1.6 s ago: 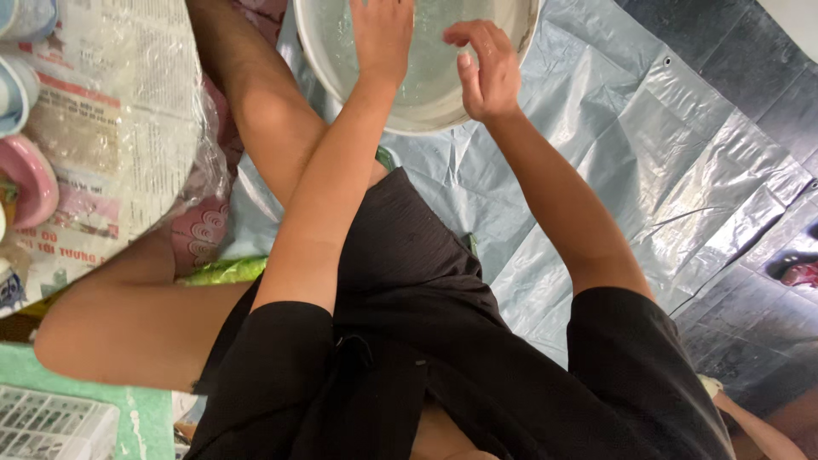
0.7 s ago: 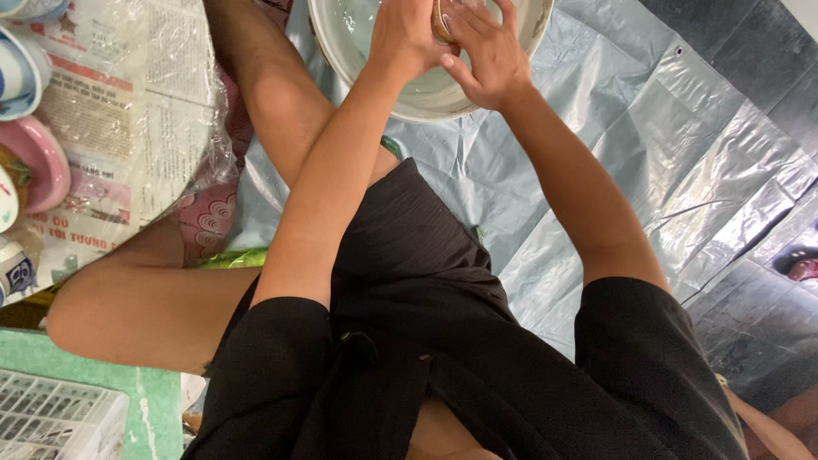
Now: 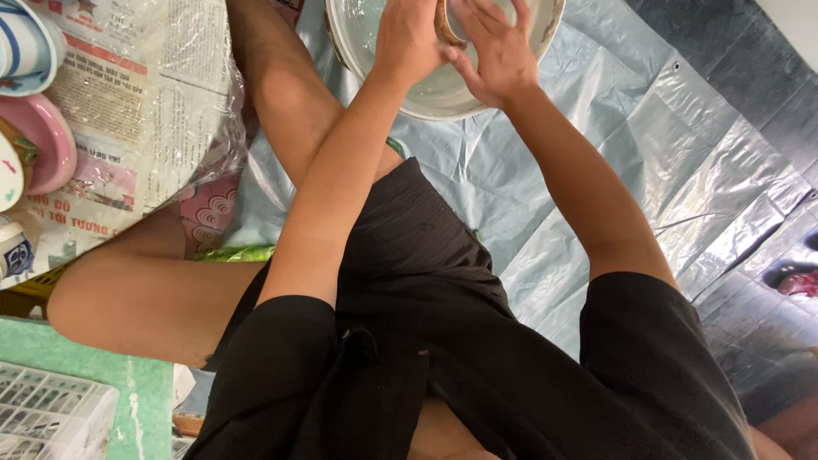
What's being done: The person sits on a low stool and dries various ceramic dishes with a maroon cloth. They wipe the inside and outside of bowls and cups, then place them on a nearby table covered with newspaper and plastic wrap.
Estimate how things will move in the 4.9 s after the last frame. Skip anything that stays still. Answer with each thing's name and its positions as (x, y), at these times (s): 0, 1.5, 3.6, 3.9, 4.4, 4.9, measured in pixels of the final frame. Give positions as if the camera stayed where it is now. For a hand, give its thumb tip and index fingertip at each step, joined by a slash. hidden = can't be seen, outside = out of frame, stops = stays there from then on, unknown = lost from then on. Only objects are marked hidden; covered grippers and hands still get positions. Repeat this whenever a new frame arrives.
small tan cup with white interior: (451, 22) hidden hidden hidden (25, 110) (25, 110)
left hand: (460, 43)/outside outside unknown
right hand: (459, 52)/(461, 9) (471, 20)/(460, 10) (428, 42)/(423, 22) (383, 39)/(381, 2) (77, 12)/outside outside

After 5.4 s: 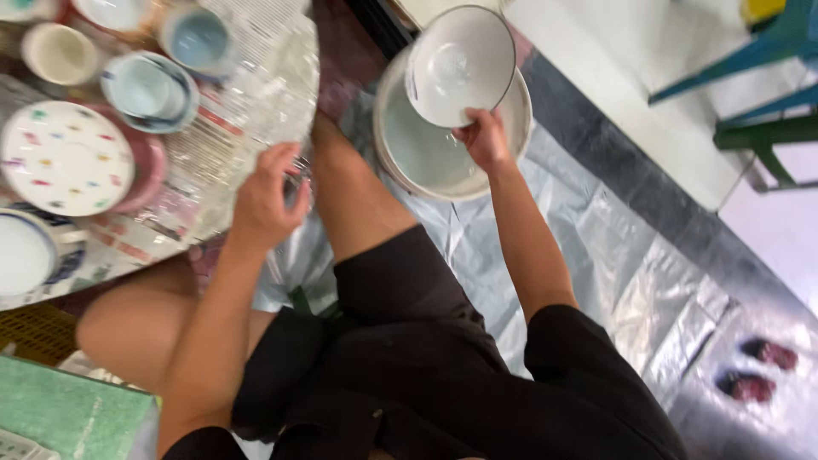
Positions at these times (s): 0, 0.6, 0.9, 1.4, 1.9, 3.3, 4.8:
large white bowl with dark rim: (460, 66) (458, 95) (461, 102) (454, 109) (463, 95) (507, 82) (481, 104)
left hand: (303, 181)/(292, 145) (454, 127)/(462, 84) (451, 118)/(461, 78) (449, 117)/(464, 76) (460, 101)/(467, 66) (458, 91)/(457, 56) (448, 97)/(441, 72)
right hand: (465, 104)/(466, 89) (487, 101)/(495, 83) (488, 107)/(495, 88) (476, 109)/(479, 98) (476, 91)/(472, 83) (516, 86)/(519, 81) (497, 100)/(506, 95)

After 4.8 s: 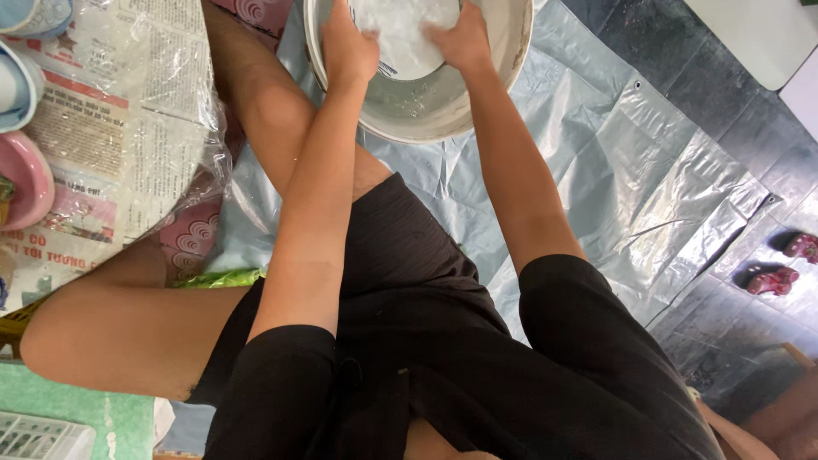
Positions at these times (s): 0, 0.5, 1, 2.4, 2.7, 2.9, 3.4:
large white bowl with dark rim: (404, 32) (410, 24) hidden (421, 42) (484, 19) (475, 15) (424, 15)
left hand: (367, 28)/outside (368, 35)/outside (376, 33)/outside (376, 43)/(366, 23) (371, 35)/(366, 10) (355, 42)/outside (342, 57)/outside
right hand: (432, 19)/(447, 7) outside (462, 2)/(466, 1) (465, 15)/(472, 17) (520, 5)/outside (521, 9)/outside (480, 27)/outside

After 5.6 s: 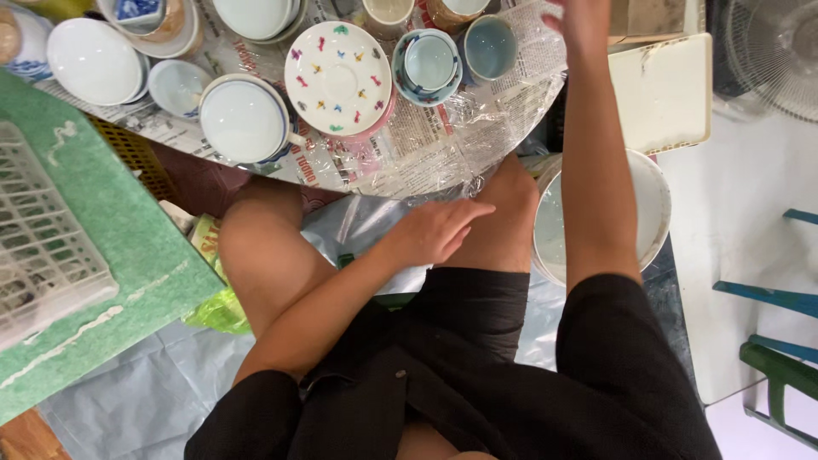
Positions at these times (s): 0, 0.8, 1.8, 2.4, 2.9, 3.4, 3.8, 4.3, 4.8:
maroon cloth: hidden hidden hidden outside outside (565, 43) (355, 248) (405, 210) (418, 201)
left hand: (466, 230)/(488, 207) (204, 376)/(184, 344) (245, 325)/(232, 307) (423, 213)/(419, 192) (404, 218)/(388, 194) (402, 211)/(410, 176) (357, 253)/(354, 230) (419, 207)/(396, 190) (309, 144)/(269, 109)
right hand: outside (680, 285)/(718, 284) (721, 238)/(781, 232) outside unknown

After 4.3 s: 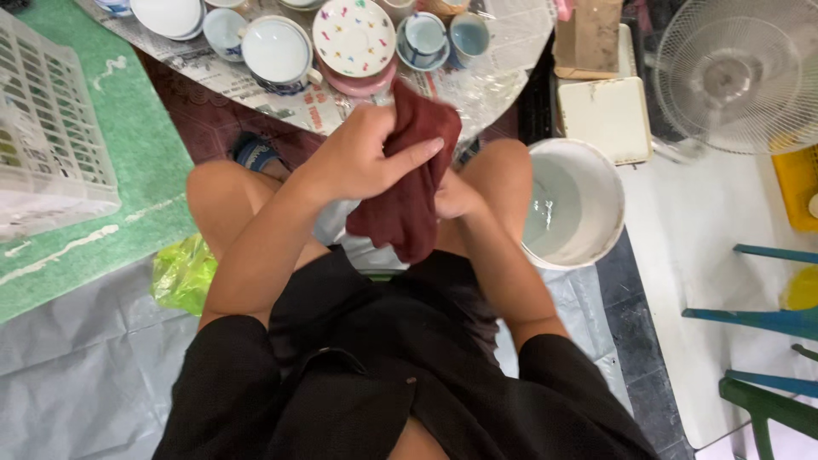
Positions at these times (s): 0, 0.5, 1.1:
maroon cloth: (409, 172) (426, 152) (439, 130)
left hand: (429, 149)/(408, 143) (342, 99)/(317, 65) (336, 104)/(303, 66)
right hand: (409, 192)/(397, 149) (408, 190)/(392, 142) (411, 170)/(403, 132)

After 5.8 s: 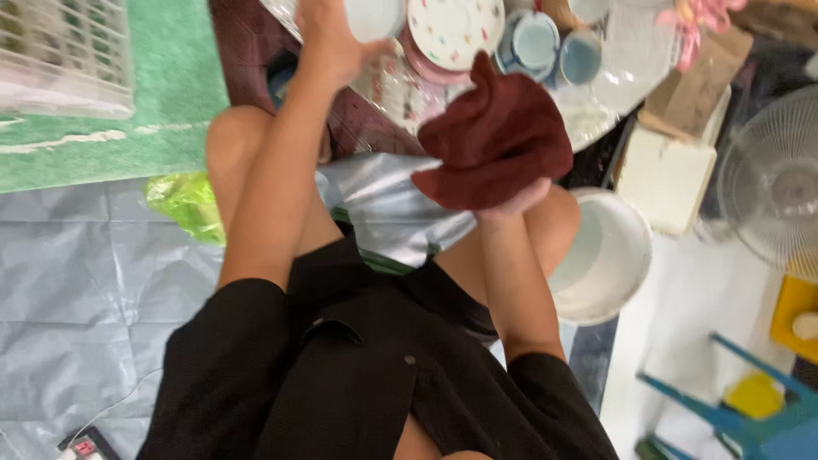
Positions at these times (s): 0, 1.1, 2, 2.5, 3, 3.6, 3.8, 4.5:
maroon cloth: (496, 138) (428, 184) (698, 354) (664, 371) (756, 317) (474, 137) (502, 140) (476, 147)
small cream and tan patterned cup: hidden outside (707, 241) (652, 269) (653, 251) (439, 131) (462, 124) (443, 144)
right hand: (439, 154)/(448, 164) (395, 184)/(395, 175) (679, 346)/(681, 328) (694, 398)/(699, 373) (775, 340)/(781, 290) (457, 152)/(451, 128) (471, 156)/(469, 124) (465, 164)/(458, 150)

